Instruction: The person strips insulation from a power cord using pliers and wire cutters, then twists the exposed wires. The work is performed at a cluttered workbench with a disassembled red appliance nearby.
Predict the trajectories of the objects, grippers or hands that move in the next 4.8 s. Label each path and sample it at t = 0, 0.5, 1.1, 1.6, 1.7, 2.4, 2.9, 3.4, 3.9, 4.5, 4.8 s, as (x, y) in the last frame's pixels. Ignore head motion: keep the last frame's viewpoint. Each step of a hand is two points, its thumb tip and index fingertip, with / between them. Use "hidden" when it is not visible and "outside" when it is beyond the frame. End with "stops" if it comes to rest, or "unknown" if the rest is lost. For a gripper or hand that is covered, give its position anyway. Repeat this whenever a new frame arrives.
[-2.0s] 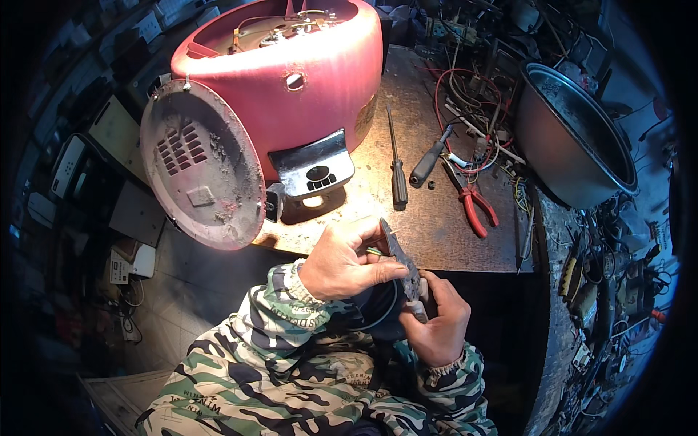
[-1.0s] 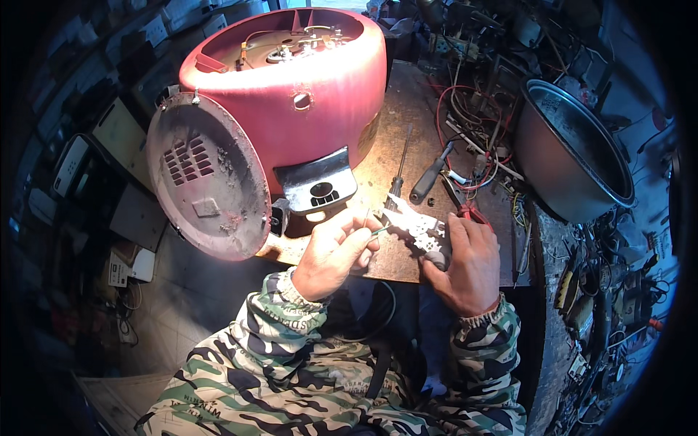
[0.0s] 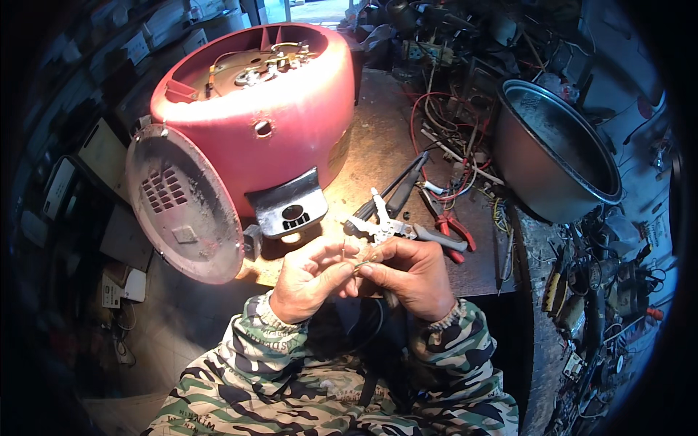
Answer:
grey power cord with plug: (356, 268) (347, 271) (346, 265) (348, 265) (347, 263) (331, 258) (330, 250) (331, 251) (345, 256) (350, 268) (333, 264)
red multimeter probe: hidden (478, 140) (478, 143) (477, 144) (472, 137) (377, 259) (351, 262) (351, 262) (399, 233) (393, 233) (380, 233)
black multimeter probe: hidden hidden hidden hidden hidden hidden hidden (407, 263) (389, 246) (389, 250) (407, 277)
left hand: (349, 267)/(355, 247) (337, 255)/(335, 253) (336, 246)/(336, 246) (343, 250)/(340, 254) (343, 251)/(339, 255) (353, 261)/(349, 249) (349, 253)/(349, 246) (354, 254)/(358, 242) (336, 239)/(356, 237) (342, 242)/(348, 239) (338, 236)/(340, 235)
right hand: (367, 266)/(365, 265) (365, 274)/(365, 272) (378, 261)/(376, 257) (473, 159)/(477, 165) (466, 151)/(475, 159) (393, 247)/(405, 238) (488, 240)/(501, 247) (403, 268)/(413, 261) (403, 232)/(401, 228) (398, 232)/(393, 225) (434, 245)/(419, 249)

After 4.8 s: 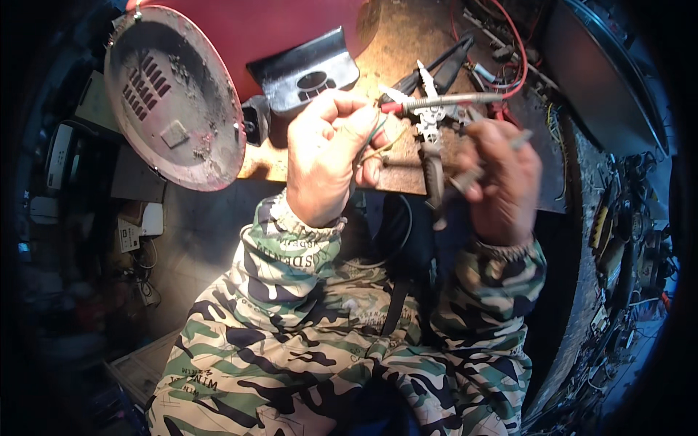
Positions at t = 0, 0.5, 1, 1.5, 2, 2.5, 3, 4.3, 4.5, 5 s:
grey power cord with plug: (369, 147) (363, 150) (344, 138) (382, 286) (379, 166) (375, 168) (369, 177) (374, 176) stops
red multimeter probe: (438, 101) (450, 106) (458, 106) (449, 99) (449, 89) (431, 68) (448, 90) stops
black multimeter probe: (491, 159) (453, 244) (466, 239) hidden hidden hidden hidden (465, 187) (465, 205) (471, 201)
left hand: (376, 107)/(378, 110) (367, 102)/(372, 106) (375, 101)/(376, 105) (370, 101)/(376, 106) (374, 97)/(390, 104) (362, 95)/(373, 110) (372, 96)/(376, 118) (377, 101)/(388, 117) stops
right hand: (499, 133)/(478, 136) (433, 243)/(439, 237) (297, 240)/(294, 225) (396, 273)/(399, 262) (371, 200)/(359, 196) (362, 206)/(371, 208) (444, 228)/(460, 213) (457, 190)/(429, 167) (447, 208)/(425, 183) (456, 204)/(436, 175)

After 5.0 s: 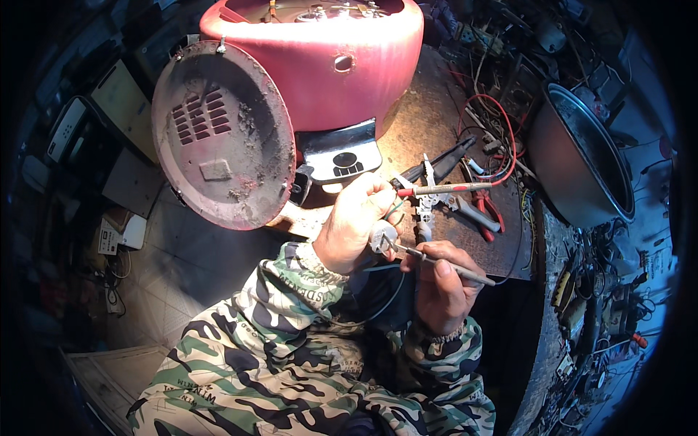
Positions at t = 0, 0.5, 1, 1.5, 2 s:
black multimeter probe: (449, 267) (442, 272) (431, 275) (444, 267) (448, 267)
right hand: (439, 268)/(425, 246) (430, 272)/(417, 251) (414, 276)/(401, 259) (433, 266)/(419, 248) (439, 270)/(425, 253)

